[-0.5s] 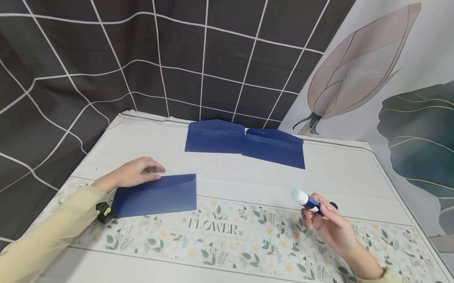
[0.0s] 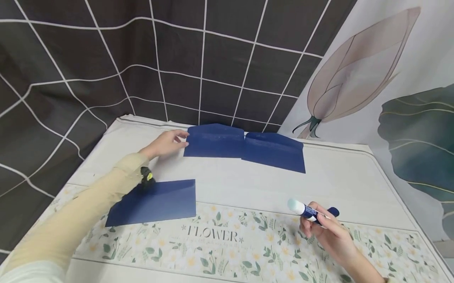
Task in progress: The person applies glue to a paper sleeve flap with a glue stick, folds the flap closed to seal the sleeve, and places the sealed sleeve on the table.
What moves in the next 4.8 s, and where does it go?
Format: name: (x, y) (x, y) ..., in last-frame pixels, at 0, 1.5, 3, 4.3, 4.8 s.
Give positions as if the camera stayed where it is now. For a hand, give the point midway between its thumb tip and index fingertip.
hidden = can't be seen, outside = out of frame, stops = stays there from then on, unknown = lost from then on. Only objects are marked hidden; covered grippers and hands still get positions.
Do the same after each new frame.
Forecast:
glue stick: (307, 212) (309, 213) (295, 217) (232, 197) (225, 196)
blue paper envelope: (214, 141) (214, 139) (253, 222) stops
left hand: (189, 139) (188, 123) (225, 196) (245, 253) (245, 252)
right hand: (318, 217) (319, 218) (300, 216) (228, 197) (220, 200)

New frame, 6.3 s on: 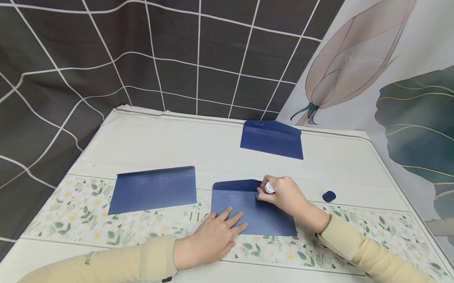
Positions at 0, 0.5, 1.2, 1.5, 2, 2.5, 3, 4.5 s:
glue stick: (269, 189) (285, 190) (296, 187) (285, 181) (231, 185) (225, 189) (243, 191) (301, 192)
right hand: (263, 191) (281, 192) (296, 185) (282, 178) (227, 187) (221, 192) (239, 194) (301, 189)

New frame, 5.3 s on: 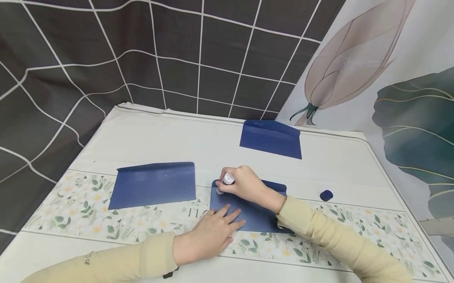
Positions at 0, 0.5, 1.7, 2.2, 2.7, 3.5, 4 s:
glue stick: (226, 182) (228, 182) (287, 188) (294, 189) (297, 195) (266, 165) (266, 172)
left hand: (243, 232) (243, 233) (243, 232) (243, 231) (243, 231) (247, 190) (246, 198)
right hand: (222, 184) (223, 186) (286, 187) (293, 188) (296, 193) (268, 166) (266, 172)

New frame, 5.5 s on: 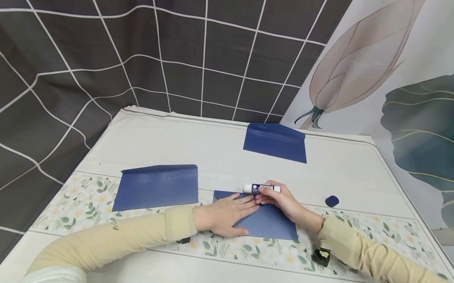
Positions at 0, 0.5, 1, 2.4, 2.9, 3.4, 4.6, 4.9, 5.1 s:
glue stick: (262, 189) (262, 189) (260, 190) (281, 192) (281, 193) (272, 192) (276, 196) (274, 190) (268, 194)
right hand: (263, 191) (262, 191) (262, 192) (282, 195) (282, 195) (275, 194) (277, 199) (274, 194) (269, 196)

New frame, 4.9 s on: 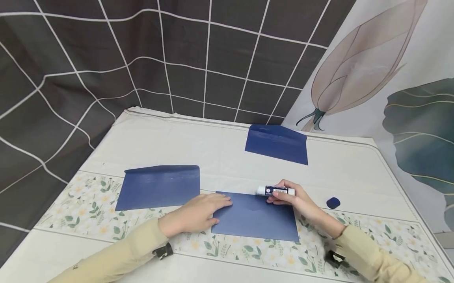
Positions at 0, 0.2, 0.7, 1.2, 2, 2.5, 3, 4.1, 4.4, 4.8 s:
glue stick: (275, 191) (269, 195) (267, 200) (268, 201) (285, 211) (255, 191) (239, 192) (231, 189) (240, 190) (255, 192)
blue paper envelope: (160, 187) (160, 187) (160, 187) (177, 181) (254, 209) (256, 215) stops
left hand: (230, 213) (222, 202) (140, 166) (148, 161) (229, 184) (230, 192) (232, 218) (228, 224) stops
right hand: (276, 195) (271, 197) (268, 202) (270, 203) (286, 211) (253, 194) (236, 194) (229, 193) (236, 194) (250, 196)

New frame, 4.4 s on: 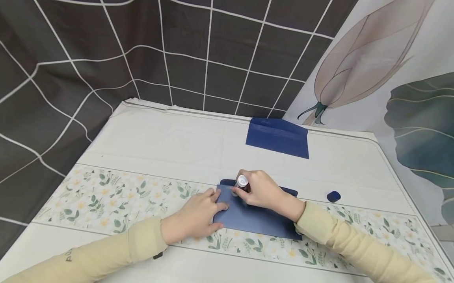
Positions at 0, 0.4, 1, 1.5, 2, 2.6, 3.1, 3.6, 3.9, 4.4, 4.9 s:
glue stick: (241, 185) (256, 187) (286, 191) (300, 195) (300, 195) (277, 185) (230, 181) (238, 182) (248, 184) (266, 190) (288, 194)
left hand: (229, 217) (230, 217) (229, 218) (229, 218) (248, 229) (253, 234) stops
right hand: (238, 188) (252, 190) (281, 193) (297, 196) (297, 197) (275, 186) (228, 183) (235, 185) (244, 189) (263, 193) (286, 196)

